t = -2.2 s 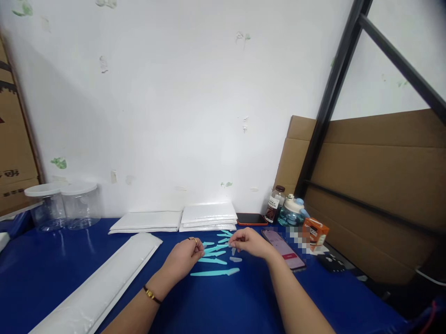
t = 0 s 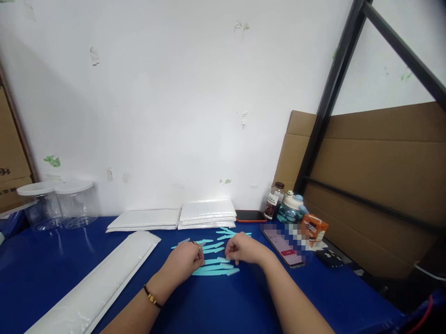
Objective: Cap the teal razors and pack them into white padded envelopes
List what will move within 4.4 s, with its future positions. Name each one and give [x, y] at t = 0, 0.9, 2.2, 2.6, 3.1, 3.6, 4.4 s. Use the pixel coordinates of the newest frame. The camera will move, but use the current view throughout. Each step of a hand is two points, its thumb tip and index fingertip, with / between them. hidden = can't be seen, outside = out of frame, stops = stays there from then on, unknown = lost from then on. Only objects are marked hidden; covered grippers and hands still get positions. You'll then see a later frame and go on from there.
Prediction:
teal razor: hidden hidden hidden hidden [235, 236] [246, 218] [202, 224]
left hand: [202, 259]/[200, 264] [198, 252]/[200, 254] [201, 248]/[203, 252] [203, 256]/[206, 263] [196, 244]/[197, 247] [208, 246]/[206, 251] [199, 234]/[199, 236]
right hand: [232, 257]/[230, 259] [231, 253]/[228, 252] [232, 247]/[228, 246] [236, 237]/[233, 238] [249, 246]/[248, 245] [252, 214]/[251, 217] [232, 245]/[235, 241]

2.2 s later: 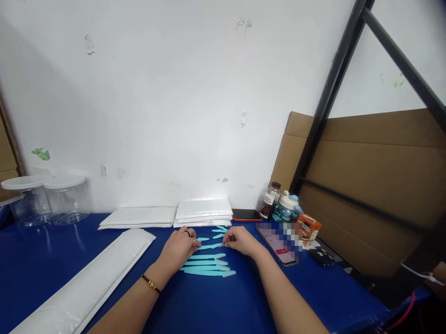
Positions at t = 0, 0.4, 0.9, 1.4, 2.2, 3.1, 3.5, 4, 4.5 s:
teal razor: hidden hidden [231, 234] [242, 217] [198, 223] [204, 231] [204, 236] [206, 257] [204, 259]
teal razor: hidden hidden hidden hidden hidden hidden hidden [209, 245] [196, 227]
left hand: [197, 247]/[199, 251] [199, 254]/[201, 262] [192, 242]/[193, 245] [204, 244]/[201, 249] [195, 233]/[195, 235] [194, 232]/[196, 239] [196, 236]/[197, 243] [197, 256]/[197, 262] [199, 236]/[200, 238]
right hand: [228, 245]/[224, 245] [232, 236]/[229, 237] [244, 245]/[243, 244] [249, 213]/[247, 216] [228, 244]/[231, 240] [223, 226]/[222, 228] [217, 233]/[214, 234] [219, 246]/[215, 244] [199, 227]/[200, 227]

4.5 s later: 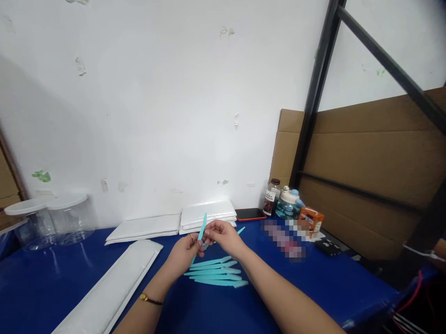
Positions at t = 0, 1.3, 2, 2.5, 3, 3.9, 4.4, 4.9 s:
teal razor: [201, 232] [209, 235] [210, 238] [212, 240] [212, 240] hidden hidden hidden
teal razor: [240, 232] [240, 232] [240, 232] [240, 232] [240, 232] [234, 245] hidden hidden
teal razor: hidden hidden hidden hidden hidden hidden [180, 222] [195, 229]
left hand: [205, 241]/[206, 243] [206, 241]/[207, 250] [208, 245]/[207, 255] [209, 247]/[208, 257] [208, 247]/[207, 257] [199, 241]/[198, 236] [179, 228]/[182, 231] [192, 237]/[196, 241]
right hand: [205, 232]/[205, 232] [220, 223]/[221, 221] [228, 222]/[229, 225] [221, 226]/[225, 232] [222, 226]/[226, 232] [224, 238]/[223, 235] [193, 255]/[192, 253] [215, 221]/[214, 217]

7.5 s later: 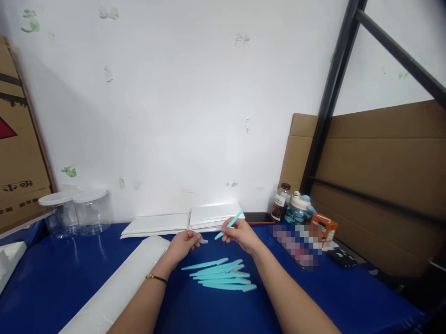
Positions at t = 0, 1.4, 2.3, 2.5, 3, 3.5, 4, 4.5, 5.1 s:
white padded envelope: [121, 284] [121, 284] [121, 284] [121, 284] [121, 284] [116, 287] [182, 322] [213, 328] [217, 319]
bunch of teal razors: [222, 275] [222, 275] [232, 257] [221, 235] [248, 236] [250, 227] [229, 232] [259, 221] [270, 229]
teal razor: [229, 225] [226, 238] [254, 215] [252, 224] hidden hidden hidden hidden hidden
left hand: [203, 236]/[200, 241] [209, 231]/[208, 234] [221, 272]/[224, 263] [217, 252]/[215, 244] [220, 264]/[197, 228] [147, 271]/[139, 244] [174, 313]/[204, 256] outside/[237, 287] outside/[245, 272]
right hand: [222, 229]/[224, 229] [234, 237]/[227, 228] [249, 211]/[243, 217] [242, 215]/[238, 221] [235, 222]/[230, 225] [232, 225]/[230, 227] [213, 248]/[216, 246] [230, 229]/[230, 232] [227, 214]/[209, 220]

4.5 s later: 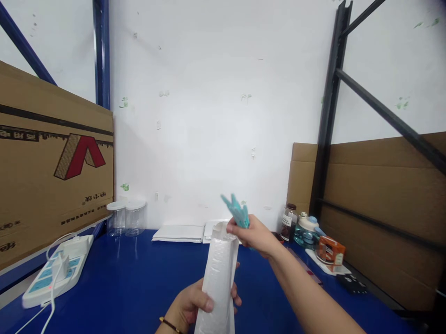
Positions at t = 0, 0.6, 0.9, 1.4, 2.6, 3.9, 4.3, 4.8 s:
white padded envelope: [217, 289] [221, 289] [220, 288] [219, 285] [227, 227] [225, 222] [231, 217] [231, 217]
white padded envelope: [179, 232] [179, 232] [179, 232] [179, 232] [179, 233] [183, 273] [181, 266] [210, 256]
bunch of teal razors: [239, 215] [237, 214] [227, 232] hidden hidden hidden hidden hidden
left hand: [211, 313]/[235, 271] [215, 306]/[241, 261] [213, 299]/[239, 256] [210, 272]/[243, 273] [178, 239]/[184, 226] [179, 291]/[182, 255] [186, 281]/[192, 254] [203, 259]/[205, 254]
right hand: [229, 226]/[231, 230] [226, 214]/[217, 219] [226, 220]/[217, 214] [229, 236]/[226, 229] [245, 221]/[246, 212] [227, 238]/[225, 222] [226, 234]/[227, 217] [235, 244]/[231, 246]

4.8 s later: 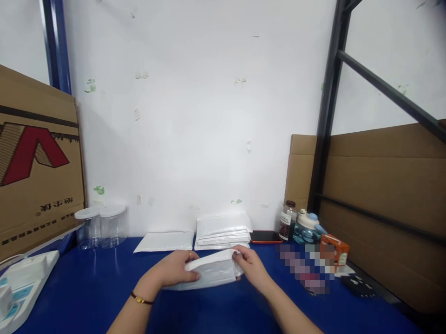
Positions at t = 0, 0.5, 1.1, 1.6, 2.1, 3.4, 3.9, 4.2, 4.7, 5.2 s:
white padded envelope: [202, 270] [211, 248] [236, 225] [207, 238] [177, 248] [202, 250] [194, 256] [154, 279] [153, 278] [148, 277]
bunch of teal razors: hidden hidden [252, 259] [250, 255] [238, 270] [237, 275] stops
left hand: [194, 277]/[196, 269] [194, 232]/[194, 235] [230, 198]/[220, 205] [189, 219]/[182, 221] [161, 226]/[156, 226] [172, 235]/[171, 238] [171, 237]/[169, 239] [132, 259]/[126, 262] [188, 276]/[184, 256] [222, 251]/[222, 258]
right hand: [231, 255]/[226, 257] [243, 245]/[236, 246] [248, 244]/[246, 250] [255, 239]/[255, 251] [247, 245]/[248, 255] [237, 257]/[236, 263] [238, 256]/[237, 259] [247, 254]/[248, 258] [247, 249]/[247, 253] [242, 252]/[241, 255]

